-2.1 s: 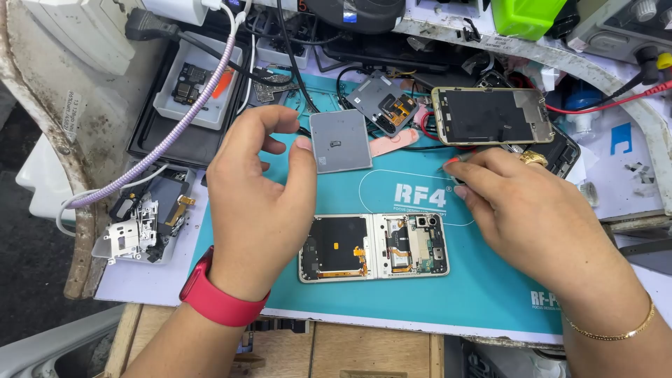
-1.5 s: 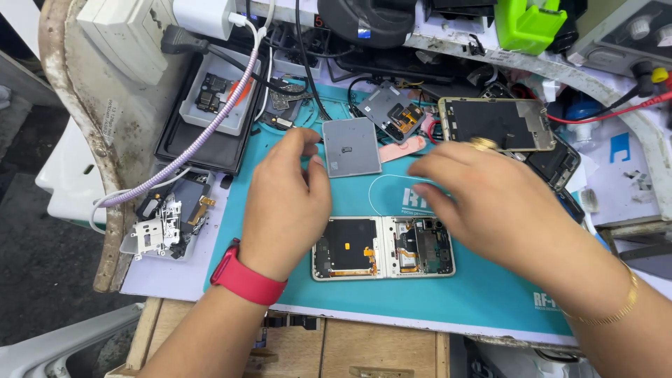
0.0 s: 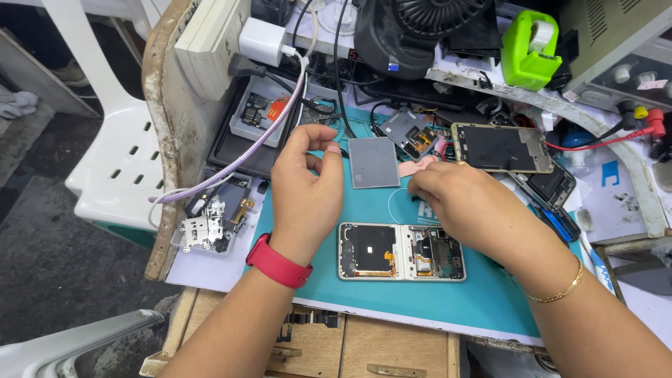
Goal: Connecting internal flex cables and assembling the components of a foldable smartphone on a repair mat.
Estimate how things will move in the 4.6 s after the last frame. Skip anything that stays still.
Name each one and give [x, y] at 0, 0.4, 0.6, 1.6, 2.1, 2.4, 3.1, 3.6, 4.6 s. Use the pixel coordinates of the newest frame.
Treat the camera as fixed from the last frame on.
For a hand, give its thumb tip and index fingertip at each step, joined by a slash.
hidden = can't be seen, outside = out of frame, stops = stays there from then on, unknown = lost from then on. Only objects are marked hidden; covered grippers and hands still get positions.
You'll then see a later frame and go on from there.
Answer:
cream lower back cover (grey inside): [374, 163] [369, 161] [375, 158] [387, 239] [372, 250] stops
left hand: [326, 149]/[335, 137] [353, 178]/[353, 154] [356, 175]/[350, 149] [319, 122]/[337, 128] [331, 131]/[341, 133] [335, 135]/[343, 134] [347, 142]/[355, 140] [382, 231]/[385, 224] [376, 258]/[392, 229]
right hand: [426, 190]/[413, 188] [398, 172]/[403, 145] [402, 172]/[402, 151] [398, 272]/[384, 233] [379, 278]/[368, 245] [377, 279]/[367, 244] [379, 280]/[365, 246] [439, 201]/[427, 175] [407, 245]/[398, 245]

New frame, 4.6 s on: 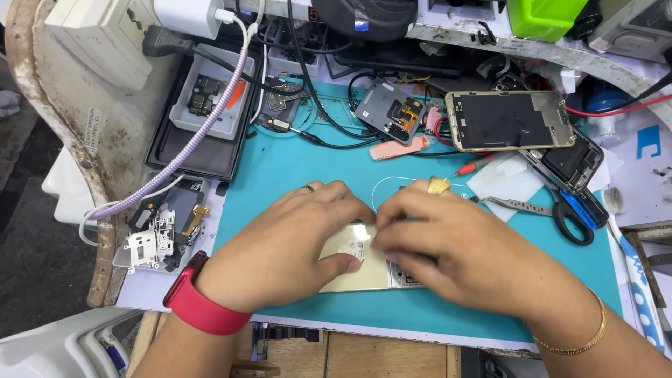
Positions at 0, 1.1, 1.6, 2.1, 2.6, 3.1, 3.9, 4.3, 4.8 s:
cream lower back cover (grey inside): [354, 257] [353, 258] [355, 257] [364, 263] [366, 266] [368, 265] [366, 268] [364, 269] [352, 267]
left hand: [356, 267]/[373, 231] [362, 255]/[369, 228] [366, 265]/[366, 228] [382, 316]/[392, 227] [378, 292]/[391, 240] [377, 297]/[391, 234] [372, 299]/[389, 239] [372, 298]/[390, 238] [357, 210]/[361, 212]
right hand: [388, 254]/[378, 254] [395, 265]/[364, 272] [466, 143]/[453, 132] [409, 145]/[411, 123] [377, 138]/[397, 78] [374, 145]/[407, 87] [377, 147]/[385, 88] [385, 147]/[385, 97] [371, 165]/[388, 72]

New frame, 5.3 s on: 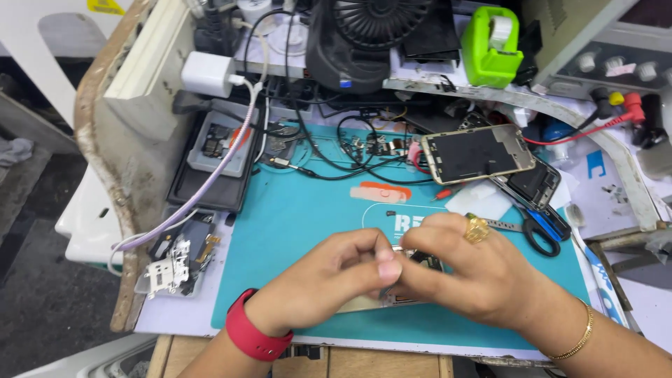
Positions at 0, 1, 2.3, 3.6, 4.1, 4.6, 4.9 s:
cream upper back cover with black outer screen: [418, 262] [406, 278] [410, 275] [403, 286] [406, 283] stops
opened foldable phone body: [391, 298] [369, 292] [415, 260] [402, 284] [402, 287] [407, 278] [412, 267]
left hand: [396, 267]/[387, 278] [388, 320]/[401, 232] [402, 260]/[406, 244] [394, 290]/[394, 274] [386, 288]/[391, 275] [401, 283]/[396, 268] [393, 272]/[401, 259]
right hand: [396, 278]/[390, 257] [474, 299]/[452, 277] [436, 289]/[445, 258] [440, 284]/[432, 277] [437, 274]/[436, 263] [430, 280]/[432, 258] [429, 285]/[426, 271]

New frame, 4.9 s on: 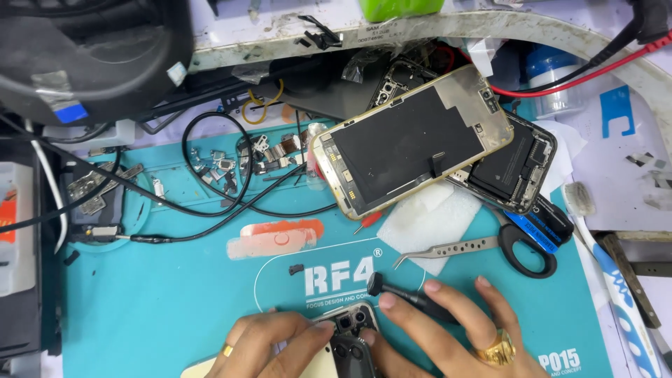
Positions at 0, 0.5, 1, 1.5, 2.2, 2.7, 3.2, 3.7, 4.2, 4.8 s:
cream upper back cover with black outer screen: [342, 359] [346, 376] outside outside outside outside stops
small black connector bracket: [296, 269] [296, 269] [293, 269] [349, 305] [433, 358] [434, 367] [443, 364] [451, 360] [452, 367] outside
opened foldable phone body: [352, 318] [301, 377] outside outside outside outside stops
left hand: [320, 347]/[330, 322] outside/[332, 327] outside/[317, 357] outside/[318, 360] outside/[313, 344] outside/[304, 337] stops
right hand: [374, 351]/[366, 335] [442, 362]/[420, 321] [300, 286]/[298, 278] [315, 266]/[311, 265] outside/[446, 364] outside/[440, 358] [448, 376]/outside [465, 377]/[463, 356] [479, 369]/[475, 357] outside/[462, 373]

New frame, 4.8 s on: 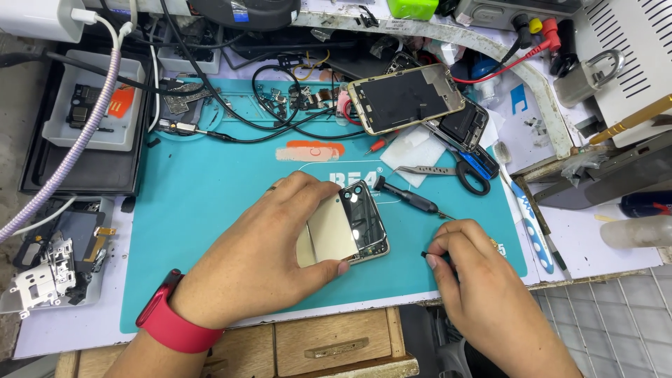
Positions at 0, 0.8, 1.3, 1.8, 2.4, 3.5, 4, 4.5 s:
small black connector bracket: [424, 254] [413, 240] [413, 240] [412, 231] hidden hidden hidden hidden
right hand: [434, 260]/[433, 257] [439, 254]/[432, 240] [421, 257]/[425, 260] [419, 239]/[411, 229] [428, 241]/[423, 242] [387, 215]/[388, 195] stops

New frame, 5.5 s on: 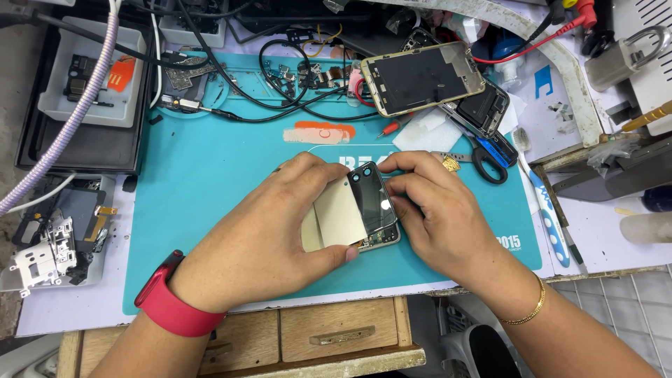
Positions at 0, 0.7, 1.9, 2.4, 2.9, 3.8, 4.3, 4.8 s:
cream upper back cover with black outer screen: [355, 205] [354, 205] [353, 206] [354, 205] [354, 206] [355, 206] [356, 206] [362, 217]
right hand: [395, 193]/[389, 191] [396, 209]/[389, 204] [401, 201]/[403, 204] [402, 201]/[400, 207] [414, 226]/[409, 224] [422, 236]/[405, 243] [425, 227]/[415, 233] [444, 203]/[437, 205]

